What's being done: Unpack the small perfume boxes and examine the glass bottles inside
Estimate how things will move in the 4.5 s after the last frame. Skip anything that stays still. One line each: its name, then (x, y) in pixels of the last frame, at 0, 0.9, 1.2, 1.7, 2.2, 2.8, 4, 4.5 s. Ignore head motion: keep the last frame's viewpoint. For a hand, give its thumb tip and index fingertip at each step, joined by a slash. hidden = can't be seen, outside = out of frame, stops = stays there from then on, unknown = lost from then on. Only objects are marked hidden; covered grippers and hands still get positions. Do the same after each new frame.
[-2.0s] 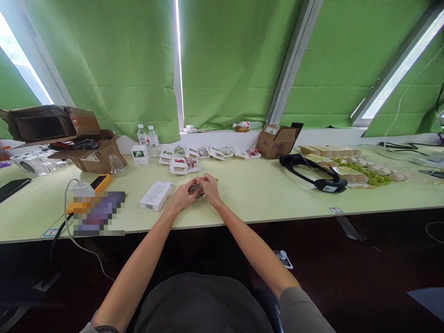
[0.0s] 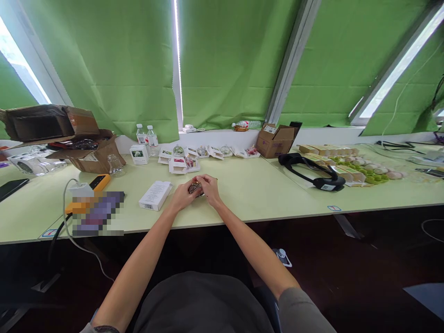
right hand: (199, 178)/(196, 181) (198, 178)/(196, 181) (198, 178)/(195, 181) (205, 175)/(200, 176) (212, 186)/(211, 177) (217, 186)/(211, 182) (208, 169)/(207, 168) (201, 176)/(199, 169)

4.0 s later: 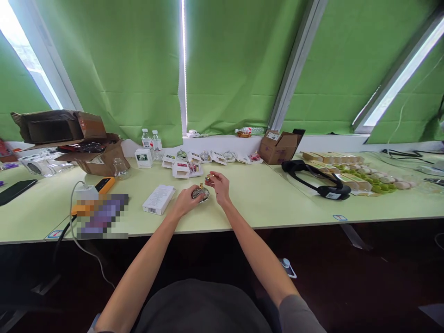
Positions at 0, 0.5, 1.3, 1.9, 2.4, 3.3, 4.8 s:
left hand: (204, 195)/(203, 191) (203, 195)/(203, 192) (198, 188)/(200, 186) (193, 201)/(193, 199) (189, 188)/(189, 189) (198, 181)/(197, 184) (197, 180)/(197, 182)
right hand: (212, 174)/(211, 173) (205, 181)/(202, 174) (205, 181)/(203, 175) (217, 181)/(210, 178) (206, 193)/(203, 187) (199, 195)/(200, 189) (199, 195)/(199, 189)

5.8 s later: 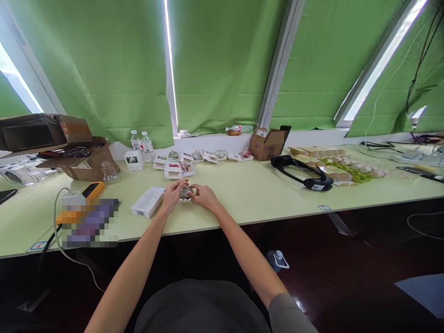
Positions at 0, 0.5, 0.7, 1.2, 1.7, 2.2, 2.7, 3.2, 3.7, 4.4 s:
small gold perfume cap: hidden hidden hidden hidden (203, 181) (196, 178) (189, 178) (188, 177) (186, 179) (185, 181)
right hand: (190, 195)/(189, 189) (189, 195)/(189, 188) (188, 195)/(188, 188) (191, 188)/(189, 191) (201, 182)/(199, 174) (192, 180)/(194, 175) (188, 179)/(188, 176) (186, 180)/(186, 175) (185, 183)/(185, 178) (185, 185)/(184, 180)

